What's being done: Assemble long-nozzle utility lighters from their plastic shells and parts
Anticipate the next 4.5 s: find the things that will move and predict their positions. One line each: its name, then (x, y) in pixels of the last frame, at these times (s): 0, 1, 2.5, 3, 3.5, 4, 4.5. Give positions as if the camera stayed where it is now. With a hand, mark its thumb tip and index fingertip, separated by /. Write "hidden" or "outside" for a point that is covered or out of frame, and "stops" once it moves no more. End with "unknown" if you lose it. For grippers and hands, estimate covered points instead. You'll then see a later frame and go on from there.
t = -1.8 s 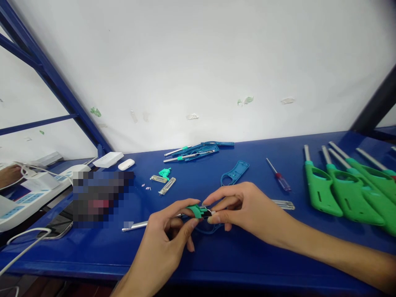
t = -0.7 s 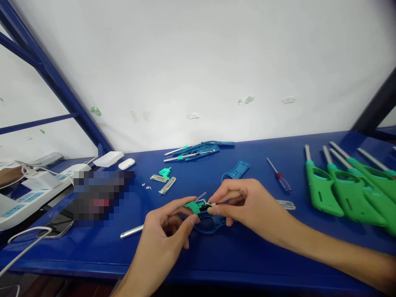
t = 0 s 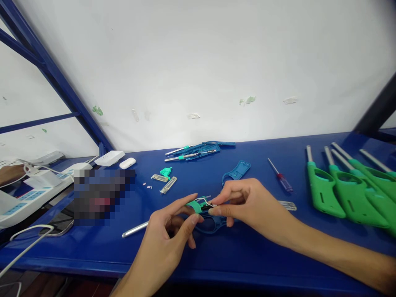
metal nozzle with green collar and wired igniter: (144, 226) (144, 226) (152, 224) (146, 230) (153, 220) (151, 218) (149, 216)
left hand: (198, 209)/(197, 195) (198, 212)/(195, 192) (196, 217)/(200, 198) (200, 219)/(199, 196) (196, 218)/(195, 190) (196, 218)/(199, 210) (193, 218)/(196, 208)
right hand: (208, 217)/(216, 209) (207, 214)/(211, 207) (217, 210)/(219, 222) (208, 212)/(206, 207) (208, 213)/(207, 210) (207, 218)/(207, 214) (208, 221)/(208, 215)

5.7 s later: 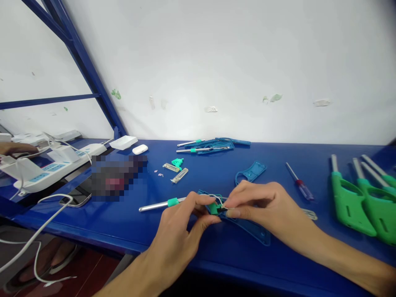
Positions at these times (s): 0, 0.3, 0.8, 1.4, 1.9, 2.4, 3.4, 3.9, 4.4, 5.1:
green plastic trigger: (213, 209) (214, 210) (217, 215) (219, 219) (218, 217) (218, 219) (220, 216) (219, 211) (221, 211) (220, 214)
metal nozzle with green collar and wired igniter: (168, 204) (170, 202) (173, 204) (176, 207) (174, 206) (174, 206) (176, 197) (178, 191) stops
left hand: (216, 214)/(217, 205) (215, 215)/(218, 207) (222, 219)/(220, 213) (222, 220)/(220, 223) (221, 219)/(221, 222) (217, 218)/(219, 221) (210, 221)/(221, 220) (215, 214)/(223, 211) (218, 213)/(223, 212) (211, 213)/(228, 211)
right hand: (225, 213)/(224, 209) (225, 215)/(224, 212) (225, 213)/(225, 214) (223, 213)/(224, 217) (222, 214)/(221, 214) (222, 213)/(219, 207) (233, 239)/(235, 220) (228, 220)/(232, 215) (230, 216)/(233, 217) (233, 216)/(233, 219)

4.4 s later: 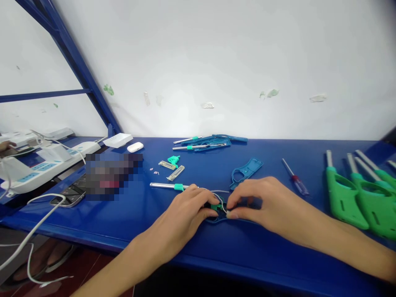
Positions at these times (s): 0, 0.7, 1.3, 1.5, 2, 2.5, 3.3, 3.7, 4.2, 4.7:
green plastic trigger: (217, 208) (216, 211) (218, 214) (218, 215) (218, 214) (218, 213) (216, 214) (217, 215) stops
metal nozzle with green collar and wired igniter: (176, 187) (174, 189) (169, 198) (170, 198) (170, 196) (171, 198) (164, 203) stops
left hand: (214, 210)/(219, 209) (206, 210)/(223, 207) (212, 216)/(224, 212) (211, 215)/(224, 211) (211, 213)/(226, 209) (210, 213)/(227, 206) (209, 214)/(220, 209) (209, 214)/(222, 216) (213, 224)/(223, 216) (214, 229)/(222, 221)

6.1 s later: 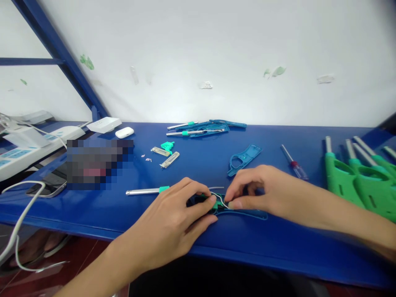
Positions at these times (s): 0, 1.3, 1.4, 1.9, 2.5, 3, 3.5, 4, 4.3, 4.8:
metal nozzle with green collar and wired igniter: (159, 191) (134, 193) (132, 195) (160, 198) (130, 190) (133, 186) (165, 186) (165, 186) (134, 188) (133, 190)
blue lighter shell half: (226, 209) (220, 199) (219, 199) (220, 197) stops
left hand: (212, 216)/(221, 206) (183, 186)/(194, 184) (183, 184)/(194, 184) (182, 189)/(194, 187) (180, 189)/(192, 195) (177, 189)/(196, 194) (173, 188)/(198, 192) (174, 187)/(196, 190) (178, 185)/(194, 190) (182, 186)/(195, 191)
right hand: (229, 203)/(227, 205) (217, 210)/(211, 190) (217, 208)/(211, 192) (217, 204)/(210, 186) (217, 206)/(207, 183) (217, 207)/(205, 183) (217, 207)/(206, 185) (217, 207)/(207, 184) (216, 207)/(206, 185) (216, 204)/(207, 181)

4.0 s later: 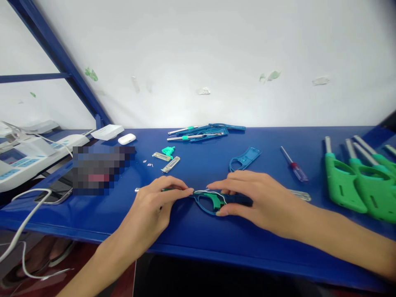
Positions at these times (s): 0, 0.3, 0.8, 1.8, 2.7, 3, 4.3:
metal nozzle with green collar and wired igniter: (166, 191) (136, 194) (135, 195) (144, 194) (140, 199) stops
left hand: (175, 191)/(196, 194) (179, 190)/(194, 194) (182, 191)/(195, 195) (190, 201)/(196, 201) (178, 198)/(205, 195) (179, 197)/(206, 197) (179, 197)/(205, 198)
right hand: (217, 211)/(207, 188) (216, 211)/(206, 188) (216, 208)/(207, 185) (216, 207)/(213, 195) (220, 208)/(212, 196) (220, 206)/(213, 197) (225, 194)/(219, 201)

